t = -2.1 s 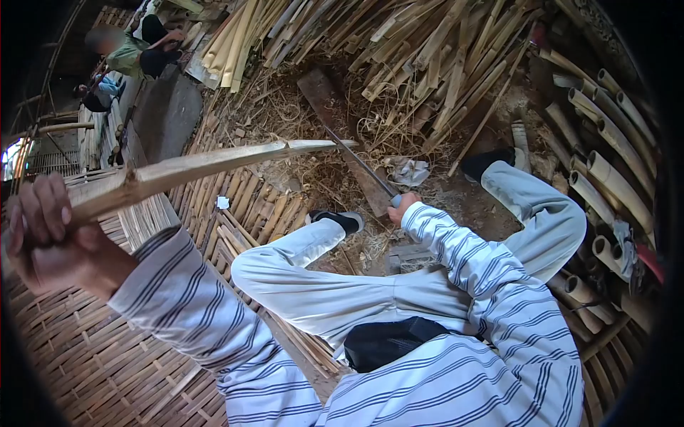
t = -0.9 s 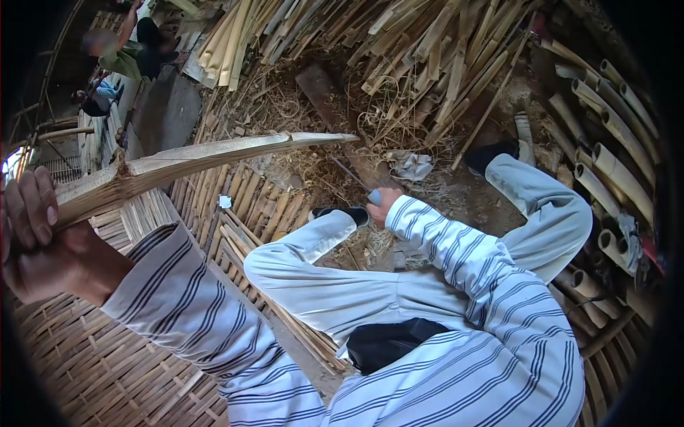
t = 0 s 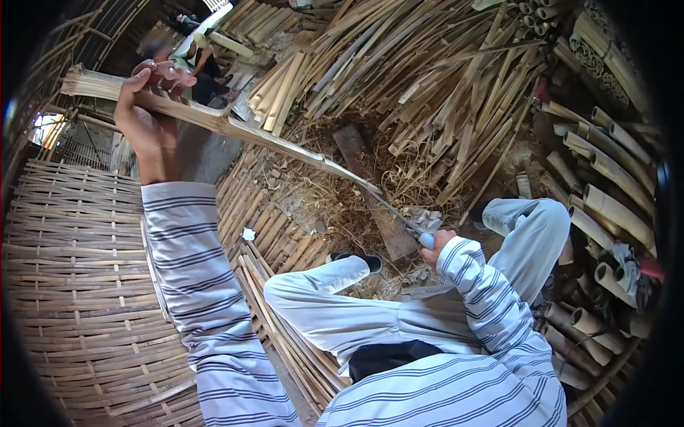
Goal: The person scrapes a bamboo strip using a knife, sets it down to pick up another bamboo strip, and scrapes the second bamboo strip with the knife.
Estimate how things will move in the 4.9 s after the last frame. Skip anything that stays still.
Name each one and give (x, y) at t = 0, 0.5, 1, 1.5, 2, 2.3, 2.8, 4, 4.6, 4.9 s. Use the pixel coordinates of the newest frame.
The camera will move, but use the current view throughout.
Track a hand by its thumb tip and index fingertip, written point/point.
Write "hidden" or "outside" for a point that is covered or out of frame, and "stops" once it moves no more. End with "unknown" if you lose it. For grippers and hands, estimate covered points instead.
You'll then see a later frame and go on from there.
long split bamboo strip: (240, 129) (255, 128) (267, 119) (267, 109) (292, 111) (296, 119) (280, 104) (293, 110) (285, 118) (309, 107)
long knife with pale blue handle: (398, 217) (340, 167) (309, 134) (294, 117) (304, 115) (338, 152) (335, 154) (298, 126) (332, 161) (378, 181)
left hand: (143, 73)/(156, 68) (133, 38)/(138, 69) (151, 25)/(156, 50) (161, 13)/(168, 42) (168, 17)/(173, 45) (167, 18)/(163, 50) (148, 38)/(168, 53) (165, 20)/(174, 47) (169, 39)/(169, 65) (236, 85)/(190, 73)
right hand: (425, 250)/(433, 244) (376, 209)/(380, 231) (344, 173)/(356, 202) (329, 146)/(344, 181) (343, 161)/(353, 187) (347, 188)/(366, 194) (369, 209)/(371, 201) (342, 187)/(344, 176) (364, 212)/(363, 200) (401, 231)/(404, 228)

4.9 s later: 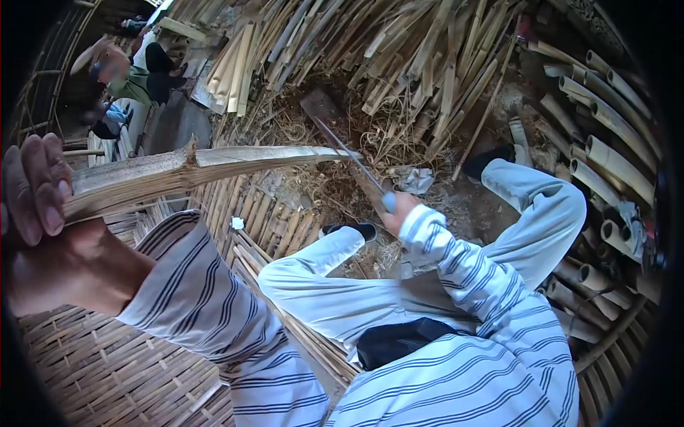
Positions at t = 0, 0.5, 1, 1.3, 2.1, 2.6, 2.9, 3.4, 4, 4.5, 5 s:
long split bamboo strip: (192, 168) (242, 162) (227, 172) (229, 174) (227, 181) (238, 178) (234, 173) (219, 186) (228, 190) (235, 180) (232, 182)
long knife with pale blue handle: (353, 159) (352, 163) (287, 152) (267, 162) (353, 169) (329, 154) (327, 157) (348, 157) (373, 178) (345, 160) (307, 164)
right hand: (387, 215)/(391, 208) (378, 218)/(382, 210) (344, 208)/(347, 196) (310, 226)/(328, 213) (363, 194)/(376, 206) (348, 191)/(360, 202) (355, 195)/(366, 207) (364, 188)/(372, 201) (384, 192)/(391, 202) (364, 192)/(369, 201) (342, 204)/(350, 206)

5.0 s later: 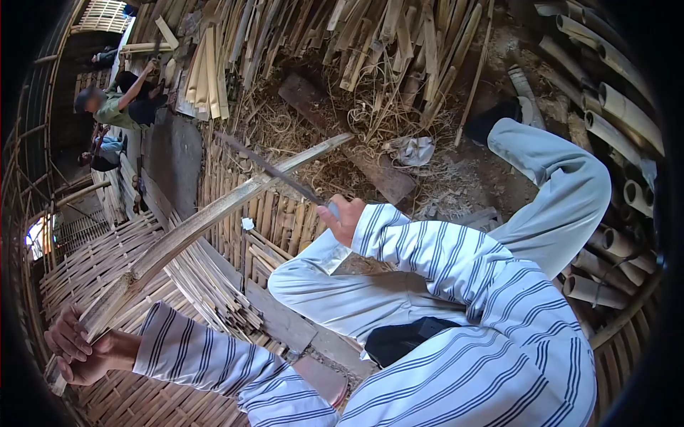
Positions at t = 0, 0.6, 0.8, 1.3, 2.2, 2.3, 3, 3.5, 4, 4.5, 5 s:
long split bamboo strip: (198, 222) (192, 229) (197, 225) (191, 231) (205, 224) (198, 229) (199, 231) (198, 229) (204, 226) (200, 230) (189, 240)
long knife with pale blue handle: (278, 174) (345, 160) (327, 171) (343, 152) (291, 174) (345, 153) (351, 156) (362, 161) (346, 150) (350, 156) (357, 158)
left hand: (64, 356)/(67, 356) (66, 356)/(69, 358) (64, 350)/(70, 353) (66, 357)/(69, 358) (71, 355)/(75, 355) (71, 358)/(75, 358) (76, 358)/(79, 360) (74, 361)/(75, 361) (78, 364)/(79, 360) (79, 369)/(80, 364) (74, 355)/(80, 357)
right hand: (322, 211)/(336, 208) (357, 189)/(370, 194) (351, 194)/(364, 200) (364, 181)/(374, 188) (336, 200)/(352, 199) (366, 182)/(377, 192) (371, 180)/(385, 186) (378, 175)/(393, 178) (367, 178)/(382, 179) (374, 176)/(389, 182) (378, 186)/(393, 184)

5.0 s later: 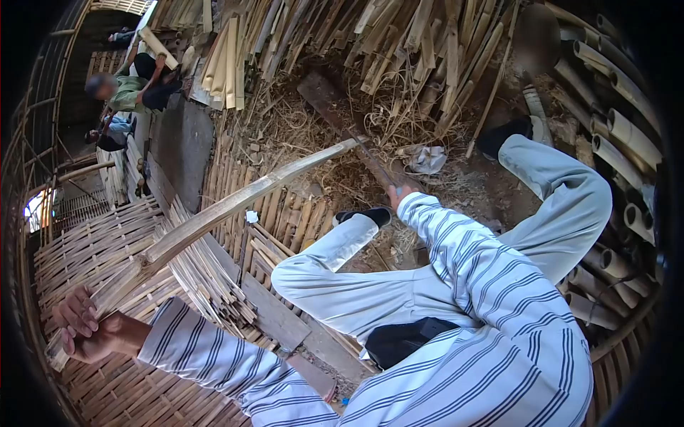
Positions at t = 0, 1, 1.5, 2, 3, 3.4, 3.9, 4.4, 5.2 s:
long split bamboo strip: (205, 220) (150, 259) (98, 264) (186, 291) (247, 209) (183, 291) (184, 250) (188, 214) (213, 192)
long knife with pale blue handle: (372, 160) outside (145, 72) (186, 40) (344, 135) (391, 163) (391, 147) (352, 177) (310, 158)
left hand: (67, 329)/(73, 333) (74, 293)/(71, 279) unknown
right hand: (390, 189)/(404, 188) outside (202, 168)/(219, 118) (125, 102)/(163, 74) (317, 42)/(336, 63) (371, 156)/(378, 170) (394, 180)/(408, 182) (351, 196)/(361, 197) (351, 192)/(366, 194)

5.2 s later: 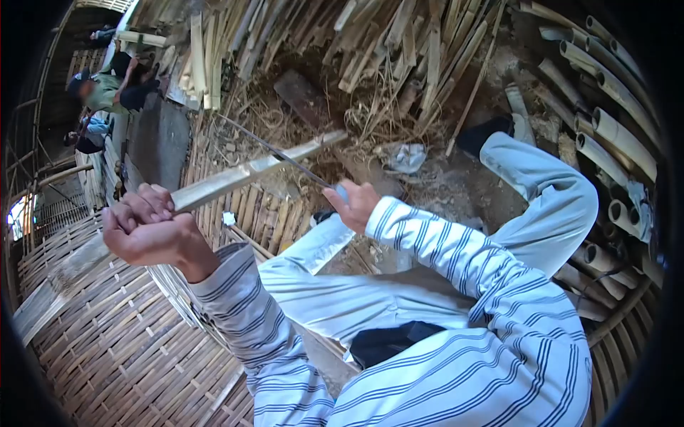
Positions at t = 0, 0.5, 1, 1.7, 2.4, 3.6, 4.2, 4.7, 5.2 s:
long knife with pale blue handle: (285, 159) (263, 167) (261, 169) (334, 155) (306, 161) (325, 152) (285, 157) (245, 169) (270, 160)
right hand: (328, 193)/(344, 195) (325, 209)/(329, 198) (327, 214)/(332, 206) (374, 196)/(375, 188) (331, 202)/(348, 204) (363, 200)/(363, 187) (343, 211)/(341, 192) (325, 224)/(323, 202) (332, 215)/(330, 197)

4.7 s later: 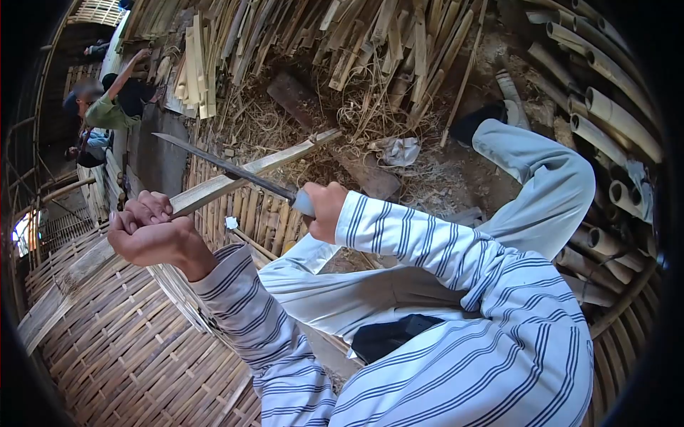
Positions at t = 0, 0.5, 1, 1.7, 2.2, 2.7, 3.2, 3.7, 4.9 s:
long split bamboo strip: (180, 204) (180, 202) (178, 211) (180, 207) (183, 205) (175, 213) (176, 204) (168, 172) (175, 188)
long knife with pale blue handle: (237, 171) (261, 161) (306, 160) (281, 157) (285, 161) (321, 146) (290, 151) (333, 148) (335, 152)
left hand: (114, 215)/(137, 231) (114, 215)/(136, 229) (116, 226)/(134, 241) (120, 220)/(137, 238) (117, 222)/(135, 237) (118, 225)/(136, 240) (114, 212)/(135, 228) (102, 168)/(131, 188) (108, 195)/(128, 211)
right hand: (316, 219)/(315, 198) (324, 210)/(322, 193) (343, 202)/(345, 190) (332, 201)/(331, 187) (333, 208)/(333, 195) (345, 192)/(348, 182) (318, 192)/(334, 177) (359, 181)/(373, 173) (354, 176)/(367, 182)

